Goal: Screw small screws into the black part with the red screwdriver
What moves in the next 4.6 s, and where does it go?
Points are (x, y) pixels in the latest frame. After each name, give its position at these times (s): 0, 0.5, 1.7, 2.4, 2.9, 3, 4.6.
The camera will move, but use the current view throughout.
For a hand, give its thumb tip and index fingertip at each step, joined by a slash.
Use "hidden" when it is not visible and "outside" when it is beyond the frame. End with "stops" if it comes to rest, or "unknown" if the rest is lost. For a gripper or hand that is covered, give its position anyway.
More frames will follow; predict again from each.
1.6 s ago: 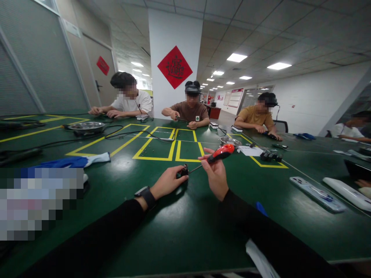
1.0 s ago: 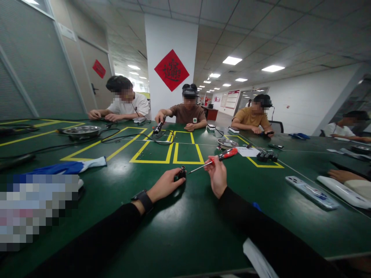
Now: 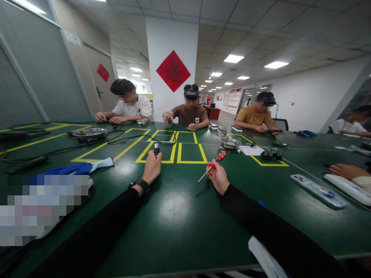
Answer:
black plastic part: (157, 151) (138, 155) (140, 154) (142, 154) (145, 148) (153, 150) (193, 182)
left hand: (160, 154)/(159, 153) (138, 158)/(138, 153) (138, 155)/(145, 153) (140, 154)/(146, 152) (150, 153)/(146, 147) (157, 154)/(153, 150) unknown

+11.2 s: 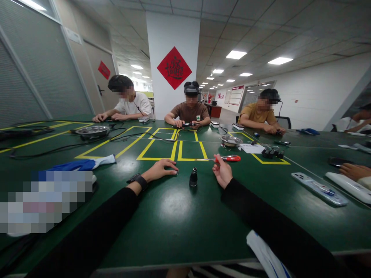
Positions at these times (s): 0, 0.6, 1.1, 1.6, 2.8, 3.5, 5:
red and black screwdriver: (223, 158) (209, 164) (207, 165) (208, 164) (209, 164) stops
left hand: (176, 173)/(178, 171) (179, 171)/(178, 167) (179, 172)/(178, 168) (177, 169)/(178, 167) (174, 168)/(177, 164) (182, 173)/(185, 168) (182, 175)/(184, 168)
right hand: (217, 156)/(216, 157) (206, 162)/(205, 160) (205, 163)/(206, 163) (207, 162)/(207, 162) (208, 160)/(208, 161) stops

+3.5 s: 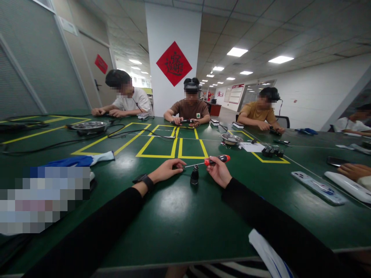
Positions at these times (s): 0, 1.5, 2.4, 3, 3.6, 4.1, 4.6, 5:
red and black screwdriver: (211, 161) (212, 161) (212, 161) (202, 173) (203, 178) stops
left hand: (183, 170)/(186, 165) (183, 172)/(185, 165) (183, 168)/(182, 169) (181, 157)/(183, 165) (191, 167)/(192, 176) (190, 166)/(192, 173) (195, 180)/(199, 167) (196, 180)/(195, 174)
right hand: (211, 158)/(210, 159) (212, 157)/(212, 158) (212, 157)/(212, 159) (204, 175)/(199, 175) (198, 173)/(196, 171) (199, 169)/(198, 169) (202, 171)/(201, 170) (197, 177)/(197, 177)

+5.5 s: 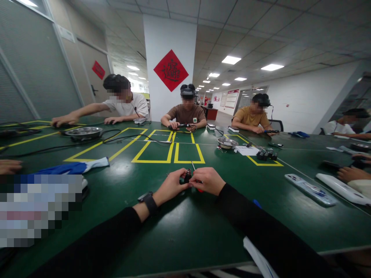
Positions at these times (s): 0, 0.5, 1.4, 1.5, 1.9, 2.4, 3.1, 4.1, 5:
red and black screwdriver: (198, 183) (198, 180) (207, 158) (217, 155) (214, 160) (213, 161) (213, 159) (212, 159) (215, 158)
left hand: (192, 184)/(190, 179) (192, 182)/(191, 179) (189, 183)/(193, 170) (190, 185)/(194, 170) (192, 184)/(194, 176) stops
right hand: (192, 183)/(192, 183) (200, 173)/(194, 173) (205, 163)/(204, 159) (211, 160)/(210, 155) (207, 166)/(205, 163) (205, 168)/(203, 164) (204, 164)/(206, 160) (203, 166)/(204, 161) (207, 162)/(208, 154)

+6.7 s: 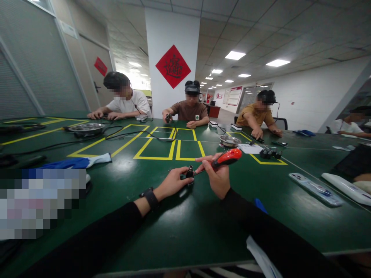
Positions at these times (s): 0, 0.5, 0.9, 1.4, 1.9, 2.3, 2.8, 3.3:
red and black screwdriver: (219, 161) (214, 156) (216, 155) (217, 157) (218, 159) (220, 161) (219, 162) (213, 154)
right hand: (205, 162)/(208, 159) (207, 161)/(208, 155) (209, 162)/(210, 152) (211, 160)/(213, 153) unknown

